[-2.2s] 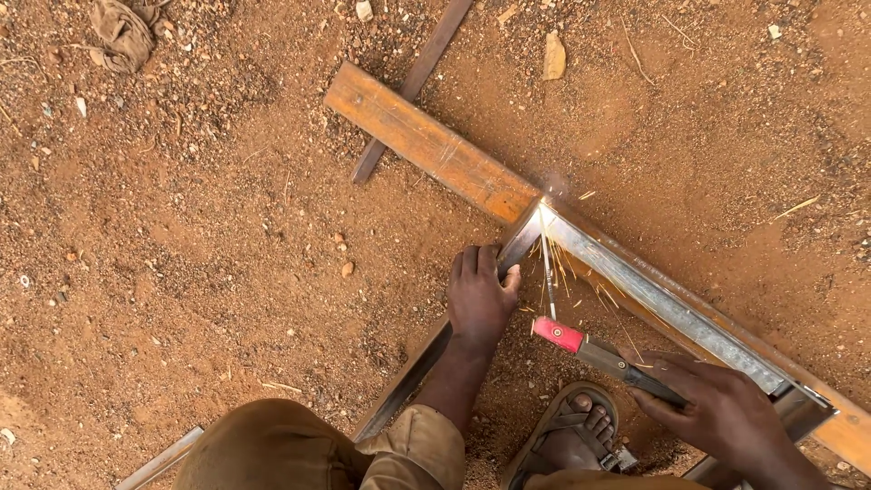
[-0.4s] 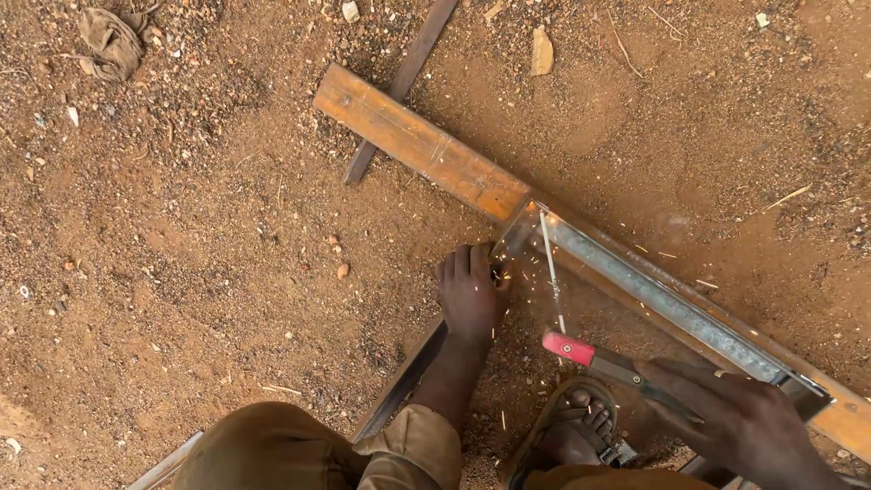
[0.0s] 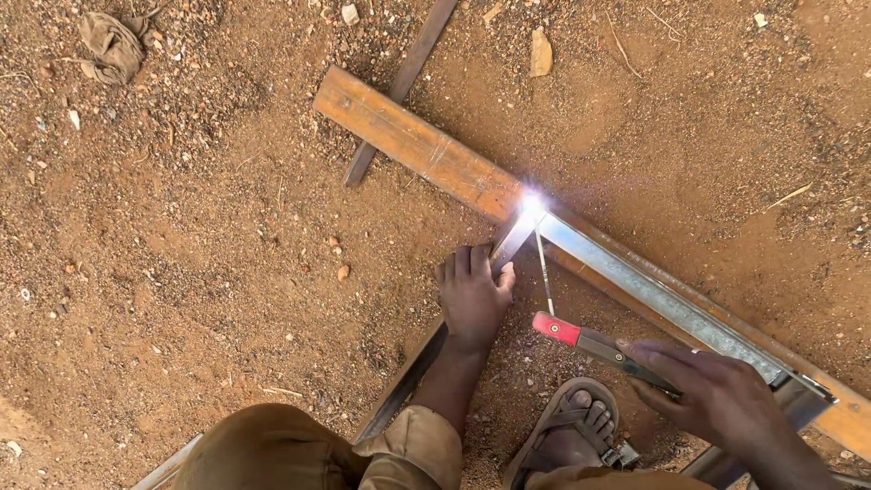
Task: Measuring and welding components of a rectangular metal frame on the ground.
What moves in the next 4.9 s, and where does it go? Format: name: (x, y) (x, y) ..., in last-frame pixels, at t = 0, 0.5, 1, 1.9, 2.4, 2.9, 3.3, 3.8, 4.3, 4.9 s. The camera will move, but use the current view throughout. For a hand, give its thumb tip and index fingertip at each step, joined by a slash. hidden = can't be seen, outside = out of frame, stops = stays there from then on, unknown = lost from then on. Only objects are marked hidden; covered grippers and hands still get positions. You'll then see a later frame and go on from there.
red-tipped welding electrode holder: (596, 344) (595, 344) (598, 341) (661, 377) outside outside outside outside outside outside
left hand: (506, 266)/(483, 256) (510, 273)/(484, 254) (508, 276)/(485, 252) (495, 279)/(474, 230) (523, 271)/(492, 238) (690, 345)/(724, 306) (688, 315)/(708, 303) (697, 318)/(716, 303) (707, 338)/(733, 313) (703, 327)/(753, 323)
right hand: (641, 396)/(628, 349) (641, 395)/(618, 341) (647, 396)/(646, 350) (694, 424)/(696, 369) outside outside outside outside (699, 461)/(726, 470) (699, 458)/(722, 463)

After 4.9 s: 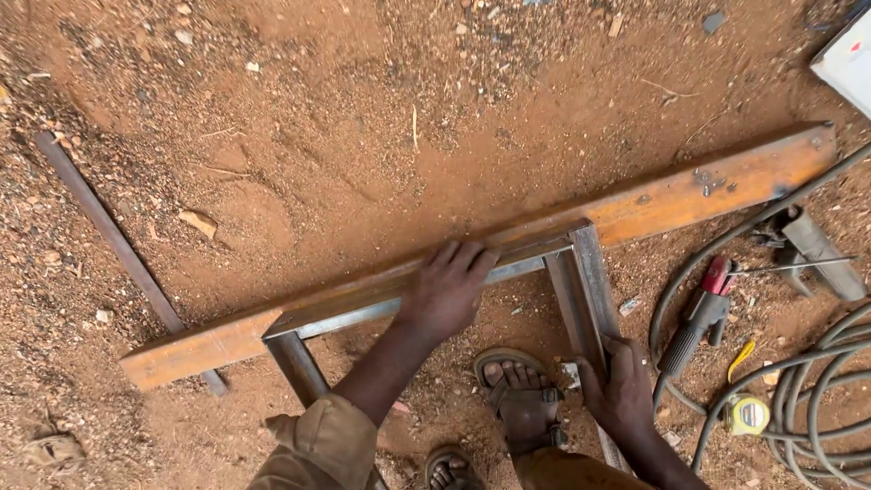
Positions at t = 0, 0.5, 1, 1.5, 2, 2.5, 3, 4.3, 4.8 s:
red-tipped welding electrode holder: (700, 313) (700, 313) (700, 313) (700, 313) (700, 313) (700, 313) (700, 313) (591, 398) (587, 394)
left hand: (461, 288)/(491, 245) (507, 288)/(509, 245) (505, 283)/(507, 246) (509, 283)/(507, 247) (501, 285)/(505, 247) (500, 280)/(534, 236) (497, 277)/(529, 237) (503, 284)/(514, 238) (489, 287)/(513, 238)
right hand: (581, 362)/(606, 345) (572, 368)/(609, 344) (574, 369)/(608, 353) (576, 369)/(611, 342) (561, 263)/(570, 237) (566, 262)/(574, 235) (584, 279)/(587, 248) (616, 450)/(620, 401) (615, 449)/(622, 401)

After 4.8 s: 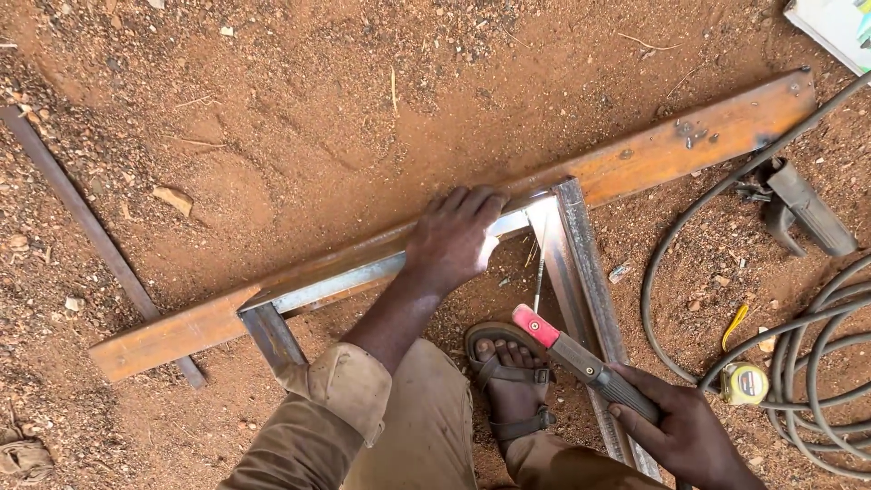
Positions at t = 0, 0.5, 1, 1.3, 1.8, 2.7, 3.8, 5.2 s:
red-tipped welding electrode holder: (580, 361) (568, 360) (567, 358) (573, 381) (567, 362) (565, 357) (563, 361) (668, 352)
left hand: (474, 248)/(496, 194) (474, 242)/(503, 168) (477, 234)/(510, 167) (484, 233)/(509, 164) (488, 251)/(510, 166) (485, 248)/(511, 169) (488, 244)/(515, 170) (487, 249)/(484, 216)
right hand: (611, 411)/(616, 365) (596, 409)/(598, 362) (597, 410)/(595, 361) (608, 430)/(603, 373) (595, 411)/(598, 365) (594, 408)/(595, 364) (596, 412)/(594, 368) (664, 404)/(679, 369)

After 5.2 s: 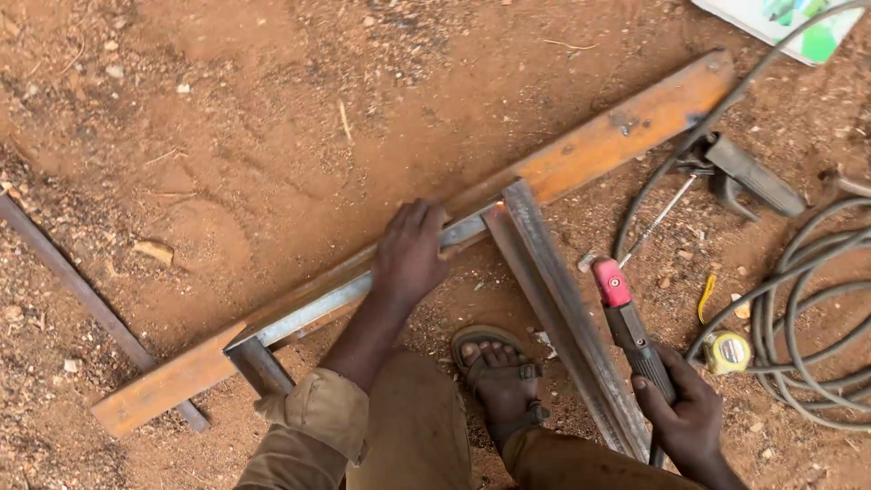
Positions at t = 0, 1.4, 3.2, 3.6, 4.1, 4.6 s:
red-tipped welding electrode holder: (630, 331) outside hidden outside outside outside
yellow tape measure: (727, 353) outside outside outside outside outside
left hand: (448, 256)/(439, 225) outside outside outside outside outside
right hand: (637, 381)/(649, 346) outside unknown

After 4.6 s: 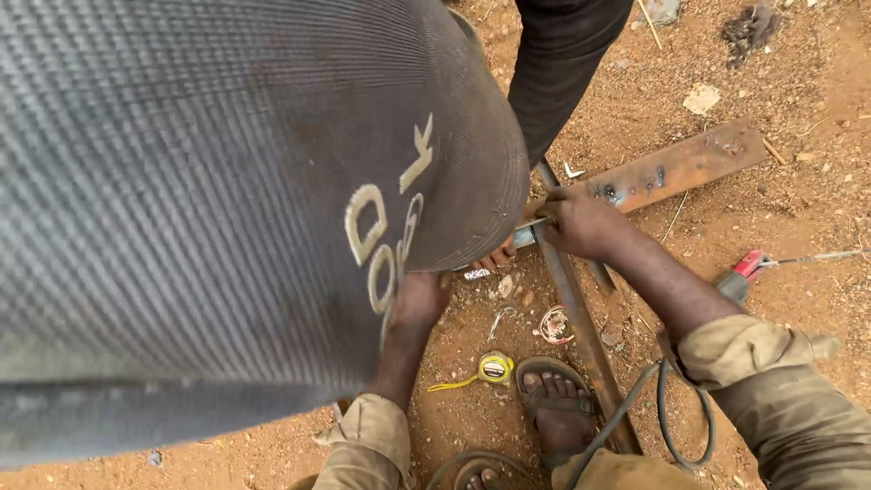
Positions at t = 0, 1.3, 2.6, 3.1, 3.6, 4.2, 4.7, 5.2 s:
left hand: (451, 278)/(436, 268) (459, 261)/(454, 241) (459, 267)/(461, 234) (457, 267)/(455, 239) stops
right hand: (544, 232)/(542, 217) (558, 222)/(564, 211) (539, 230)/(533, 213) (529, 248)/(524, 212) (529, 250)/(524, 212) (549, 231)/(553, 213) (546, 227)/(554, 211) (545, 225)/(555, 199)

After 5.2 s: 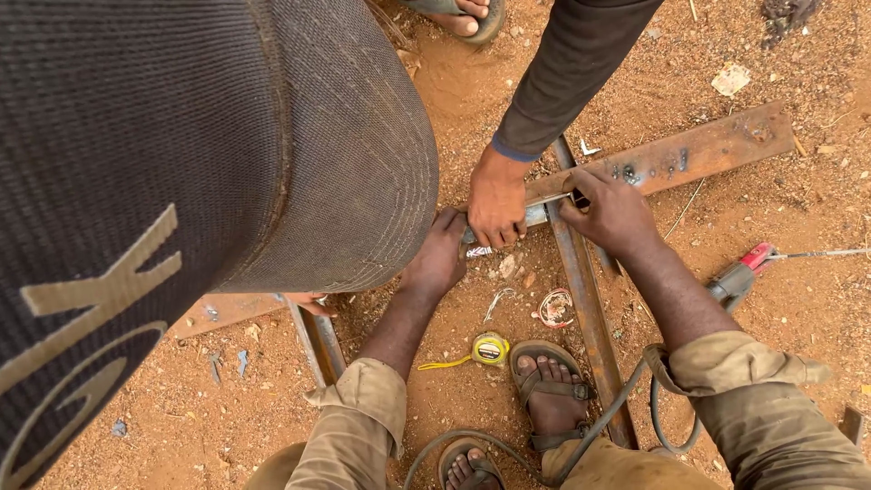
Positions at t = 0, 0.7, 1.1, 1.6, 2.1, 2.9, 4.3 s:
red-tipped welding electrode holder: (735, 280) (740, 279) (623, 365) (586, 335) (584, 327) stops
right hand: (559, 209)/(572, 181) (707, 295)/(711, 305) (662, 396)/(653, 348) (613, 366)/(609, 336) (607, 357)/(604, 327) (610, 357)/(609, 324) (610, 364)/(608, 333)

